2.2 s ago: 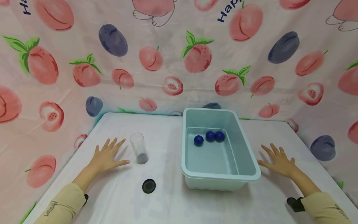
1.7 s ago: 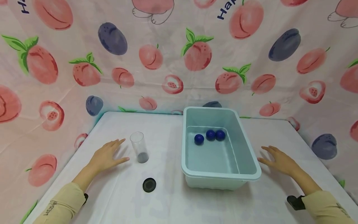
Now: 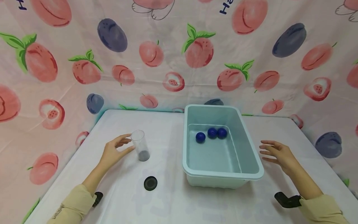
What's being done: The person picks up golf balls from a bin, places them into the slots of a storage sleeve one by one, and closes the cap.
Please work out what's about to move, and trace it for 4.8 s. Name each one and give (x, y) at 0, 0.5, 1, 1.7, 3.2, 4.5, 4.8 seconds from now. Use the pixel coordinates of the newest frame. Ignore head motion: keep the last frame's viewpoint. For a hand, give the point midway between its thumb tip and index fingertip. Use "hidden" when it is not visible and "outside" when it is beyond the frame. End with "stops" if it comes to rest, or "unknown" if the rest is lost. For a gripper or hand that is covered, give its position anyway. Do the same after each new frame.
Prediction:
left hand: (134, 141) (139, 137) (144, 141) stops
right hand: (260, 144) (263, 141) (263, 136) (262, 125) (220, 110) (204, 117) (203, 123)

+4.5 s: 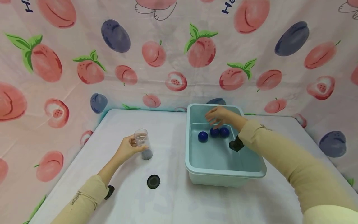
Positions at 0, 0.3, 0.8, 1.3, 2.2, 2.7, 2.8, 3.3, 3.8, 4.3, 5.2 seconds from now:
clear plastic storage sleeve: (144, 144) (144, 145) (143, 145) (144, 144) (144, 144) (145, 144) (146, 143) (150, 138) (158, 133) (166, 129) (174, 127)
blue golf ball: (202, 137) (202, 137) (202, 137) (202, 137) (201, 133) (200, 129) (200, 128) (203, 125) (205, 123) (204, 119) (196, 117)
left hand: (148, 141) (148, 142) (148, 142) (149, 141) (149, 141) (150, 141) (151, 140) (155, 133) (162, 129) (170, 124) (182, 123)
right hand: (206, 117) (205, 123) (200, 128) (201, 134) (200, 130) (200, 125) (199, 124) (202, 121) (205, 119) (205, 115) (199, 111)

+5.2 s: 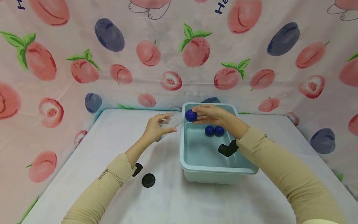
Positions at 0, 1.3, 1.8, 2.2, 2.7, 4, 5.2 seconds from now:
blue golf ball: (191, 116) (161, 136) (161, 135) (161, 136) stops
right hand: (194, 110) (201, 109) (206, 114) (207, 118) (207, 122) (206, 132) (202, 130)

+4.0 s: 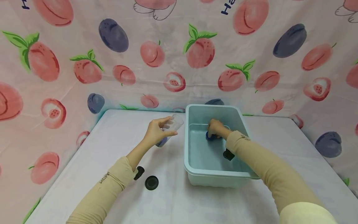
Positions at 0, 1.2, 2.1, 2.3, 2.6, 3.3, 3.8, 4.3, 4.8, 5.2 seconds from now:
clear plastic storage sleeve: (169, 131) (170, 130) (170, 127) (170, 127) (170, 127) (170, 127) (173, 126) stops
blue golf ball: (162, 141) (163, 139) (162, 137) (163, 137) (163, 137) (164, 137) (166, 136) stops
blue golf ball: (210, 136) (207, 133) (203, 128) (202, 128) (202, 124) (199, 119) (195, 115) (191, 113) (173, 127) (173, 128)
left hand: (176, 124) (176, 123) (176, 121) (177, 121) (177, 121) (177, 121) (179, 120) stops
right hand: (209, 134) (206, 131) (203, 125) (202, 124) (202, 121) (200, 114) (197, 111) stops

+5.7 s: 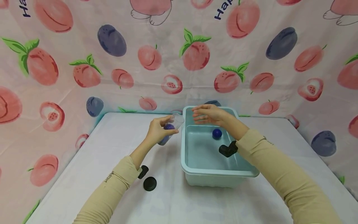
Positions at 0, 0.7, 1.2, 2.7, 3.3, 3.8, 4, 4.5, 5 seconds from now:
blue golf ball: (217, 134) (217, 134) (217, 134) (217, 134) (217, 134) (214, 136) (212, 137) (206, 137) (203, 138)
right hand: (194, 111) (203, 110) (210, 112) (212, 124) (213, 126) (212, 129) (211, 130) (208, 133) (203, 134)

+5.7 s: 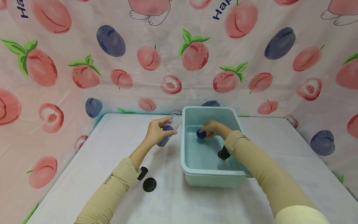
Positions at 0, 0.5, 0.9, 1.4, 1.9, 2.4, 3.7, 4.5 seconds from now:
blue golf ball: (201, 134) (201, 131) (199, 129) (196, 127) (192, 124) (189, 121) (183, 117) (173, 124)
right hand: (202, 130) (203, 128) (200, 126) (198, 123) (195, 120) (191, 117) (187, 112) (186, 112)

